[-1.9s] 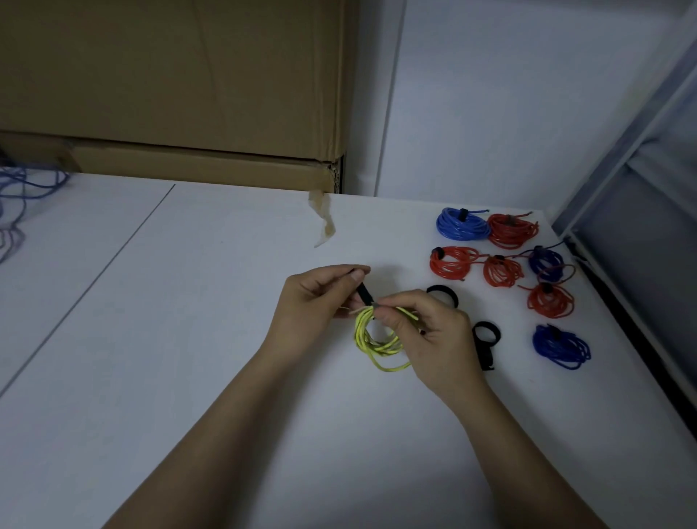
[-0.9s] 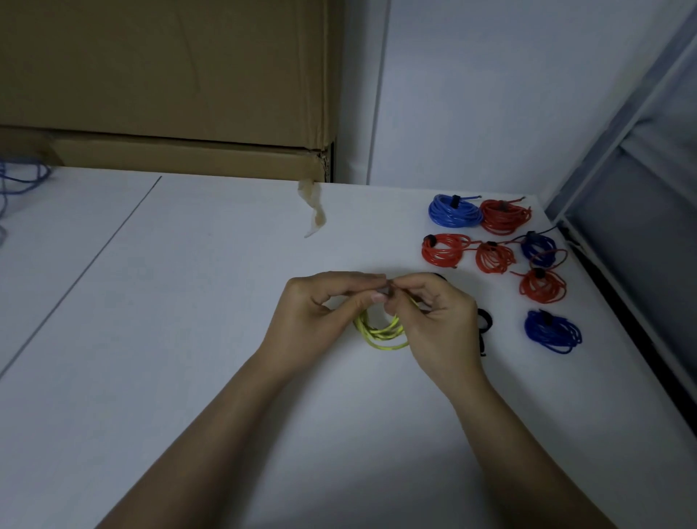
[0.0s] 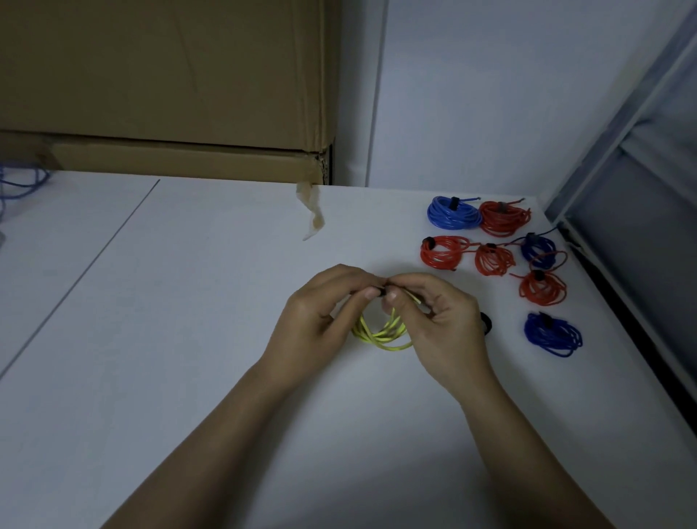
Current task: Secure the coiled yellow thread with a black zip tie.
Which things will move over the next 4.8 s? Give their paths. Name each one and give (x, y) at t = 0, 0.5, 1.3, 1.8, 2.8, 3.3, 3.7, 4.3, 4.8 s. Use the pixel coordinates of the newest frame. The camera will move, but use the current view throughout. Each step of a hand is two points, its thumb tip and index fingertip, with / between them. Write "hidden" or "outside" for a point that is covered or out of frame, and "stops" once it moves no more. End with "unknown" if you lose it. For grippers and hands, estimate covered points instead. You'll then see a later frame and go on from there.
coiled yellow thread: (382, 325) (376, 322) (374, 325) (370, 323) (390, 251) (395, 228) (388, 217) (387, 219) (399, 217)
black tie strap: (382, 291) (372, 291) (366, 298) (360, 302) (398, 223) (393, 212) (390, 209) (395, 208) (396, 219)
left hand: (368, 286)/(378, 284) (365, 278)/(349, 278) (366, 308)/(369, 290) (363, 312)/(359, 288) (392, 217)/(399, 220) (333, 210)/(337, 202) (324, 215)/(330, 209) (303, 236)/(303, 227) (69, 304)/(66, 287)
right hand: (388, 291)/(385, 283) (386, 290)/(379, 276) (384, 298)/(373, 289) (377, 303)/(364, 293) (402, 230)/(397, 208) (404, 200)/(404, 205) (386, 215)/(397, 218) (391, 223)/(398, 218) (268, 246)/(259, 223)

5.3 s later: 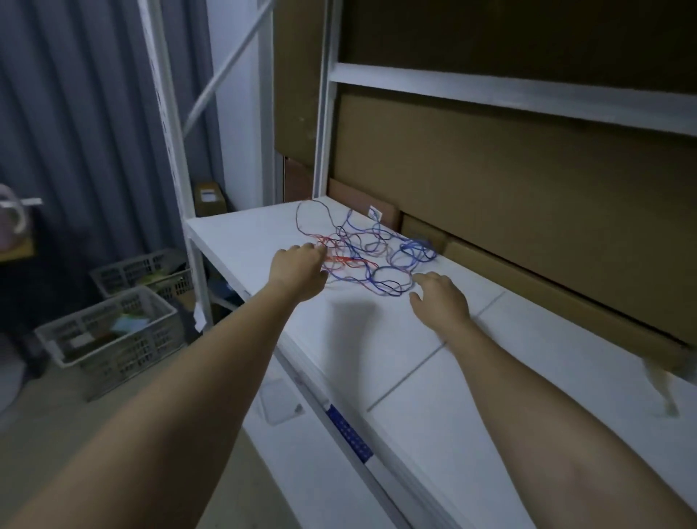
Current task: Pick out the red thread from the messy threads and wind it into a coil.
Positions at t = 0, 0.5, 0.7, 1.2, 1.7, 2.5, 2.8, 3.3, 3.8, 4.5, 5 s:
bright red thread: (343, 257) (343, 257) (343, 257) (343, 257) (332, 262) (341, 265) (327, 237) (318, 224) (320, 226) (312, 244) (323, 236)
dark red thread: (321, 227) (321, 227) (321, 227) (301, 198) (282, 192) stops
left hand: (327, 266)/(321, 251) (265, 208)/(263, 198) (272, 190)/(271, 181) (302, 171)/(307, 178) (308, 196)/(318, 180) (307, 242)/(310, 248) (313, 178)/(307, 177) (316, 118)/(309, 120) (298, 118)/(285, 129) (298, 175)/(296, 188) (286, 165)/(286, 173)
right hand: (413, 290)/(413, 272) (325, 228)/(329, 218) (322, 217)/(335, 209) (320, 175)/(321, 163) (315, 241)/(312, 245) (320, 254)/(325, 247) (317, 199)/(315, 205) (321, 183)/(327, 185) (321, 166)/(315, 176) (302, 162)/(305, 166) (288, 192)/(286, 199)

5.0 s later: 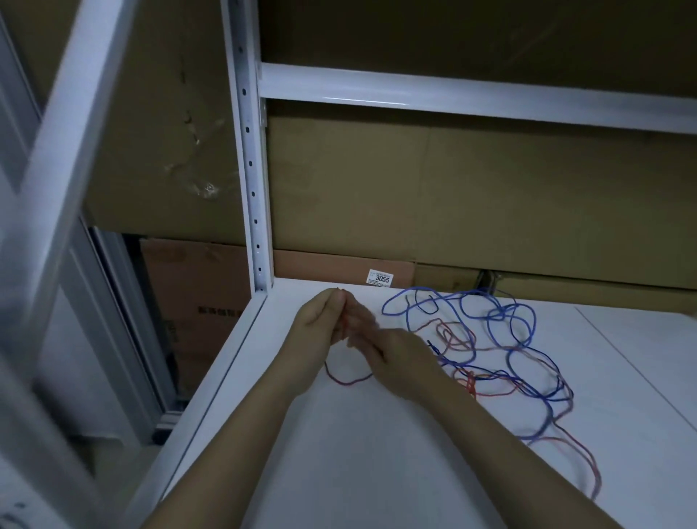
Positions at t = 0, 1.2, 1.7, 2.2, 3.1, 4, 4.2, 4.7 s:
bright red thread: (466, 378) (457, 358) (402, 331) (416, 313) (397, 296) (458, 333) (478, 335) (486, 318)
left hand: (338, 291)/(359, 310) (339, 272)/(358, 273) (379, 321)/(365, 342) (340, 255)/(345, 277) (383, 256)/(396, 268) (465, 344)/(456, 358) (455, 317)/(461, 341) (403, 263)/(420, 273)
right hand: (355, 337)/(344, 346) (351, 340)/(351, 337) (408, 324)/(417, 322) (434, 343)/(432, 331) (395, 303)/(399, 312) (461, 329)/(461, 324) (467, 322)/(469, 317) (484, 304)/(483, 307)

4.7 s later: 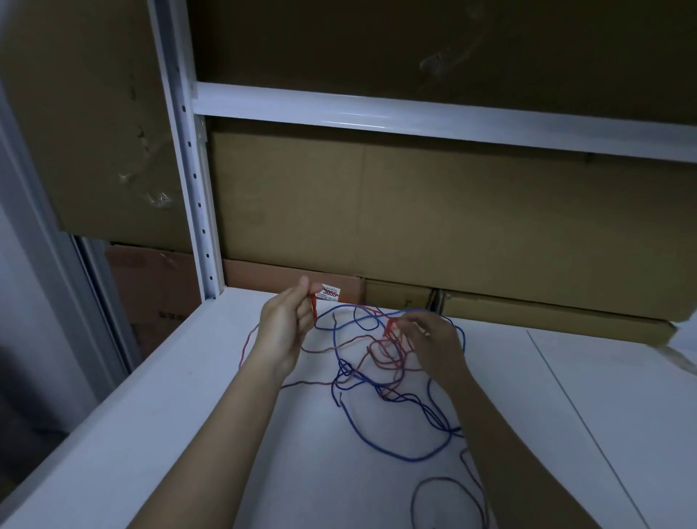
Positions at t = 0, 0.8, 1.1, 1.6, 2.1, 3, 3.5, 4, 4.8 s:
bright red thread: (387, 338) (379, 346) (330, 283) (322, 330) (345, 339) (416, 320) (406, 336) (367, 337) (385, 347)
left hand: (305, 279)/(321, 289) (297, 249)/(312, 263) (304, 232)/(310, 250) (328, 300)/(314, 315) (332, 328)/(317, 355) (299, 273)/(307, 294) (325, 265)/(330, 290) (347, 259)/(349, 279) (380, 325)/(357, 337)
right hand: (400, 323)/(397, 326) (414, 294)/(406, 293) (335, 308)/(323, 317) (328, 337)/(320, 339) (344, 338)/(350, 329) (448, 320)/(452, 326) (421, 332)/(422, 335) (373, 319)/(366, 318) (394, 344)/(393, 335)

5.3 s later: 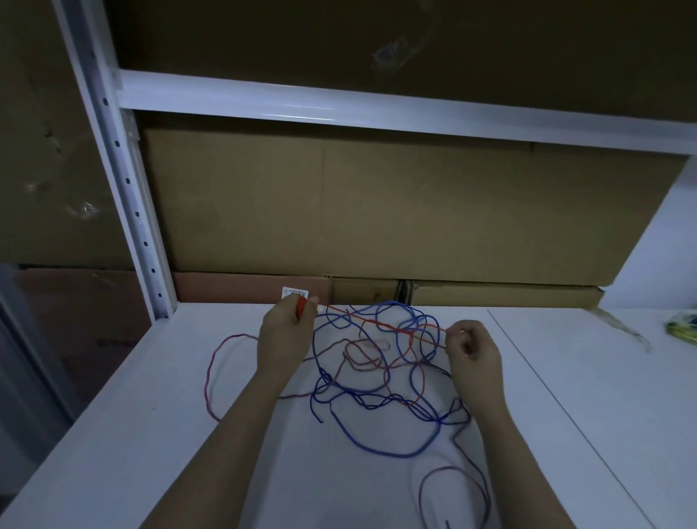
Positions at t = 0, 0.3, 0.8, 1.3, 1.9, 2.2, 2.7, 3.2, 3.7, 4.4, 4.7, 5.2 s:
bright red thread: (387, 327) (390, 327) (350, 325) (372, 344) (320, 298) (345, 343) (290, 295) (319, 296) (342, 339) (344, 336) (352, 338) (345, 327)
left hand: (309, 296)/(305, 321) (304, 287)/(299, 314) (344, 288)/(338, 312) (277, 240)/(286, 267) (279, 242)/(289, 268) (239, 265)/(246, 291) (266, 268)/(282, 283) (324, 287)/(323, 305) (327, 294)/(314, 329) (340, 322)/(337, 329) (345, 338)/(342, 336) (354, 333)/(343, 339)
right hand: (450, 335)/(445, 335) (424, 319)/(429, 326) (353, 327)/(347, 321) (388, 363)/(391, 356) (339, 323)/(330, 341) (363, 303)/(352, 311) (343, 321)/(342, 318) (347, 357)/(332, 350) (356, 329)/(347, 334) (350, 344)/(343, 345) (367, 336)/(359, 332) (398, 320)/(397, 310)

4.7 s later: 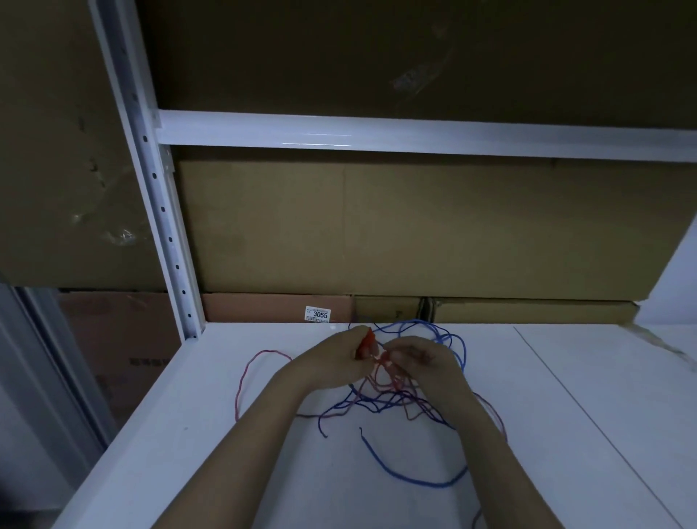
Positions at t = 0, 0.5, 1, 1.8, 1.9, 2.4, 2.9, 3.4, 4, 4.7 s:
bright red thread: (378, 359) (370, 347) (361, 319) (356, 329) (352, 324) (302, 325) (330, 329) (326, 332) (312, 317) (301, 328)
loose dark blue thread: (387, 401) (387, 401) (387, 401) (387, 401) (387, 401) (387, 360) (367, 396) (389, 375) (423, 397) (383, 346)
left hand: (371, 359)/(368, 357) (381, 354)/(369, 360) (358, 309)/(342, 325) (335, 307)/(319, 326) (340, 308)/(325, 328) (284, 312)/(269, 335) (312, 320)/(312, 336) (277, 305)/(278, 327) (314, 309)/(309, 330) (306, 325)/(296, 351)
right hand: (392, 356)/(385, 352) (424, 340)/(422, 329) (394, 347)/(387, 343) (400, 353)/(397, 357) (372, 341)/(370, 336) (437, 301)/(426, 313) (378, 348)/(369, 332) (432, 371)/(421, 363) (328, 330)/(320, 328) (358, 298)/(355, 310)

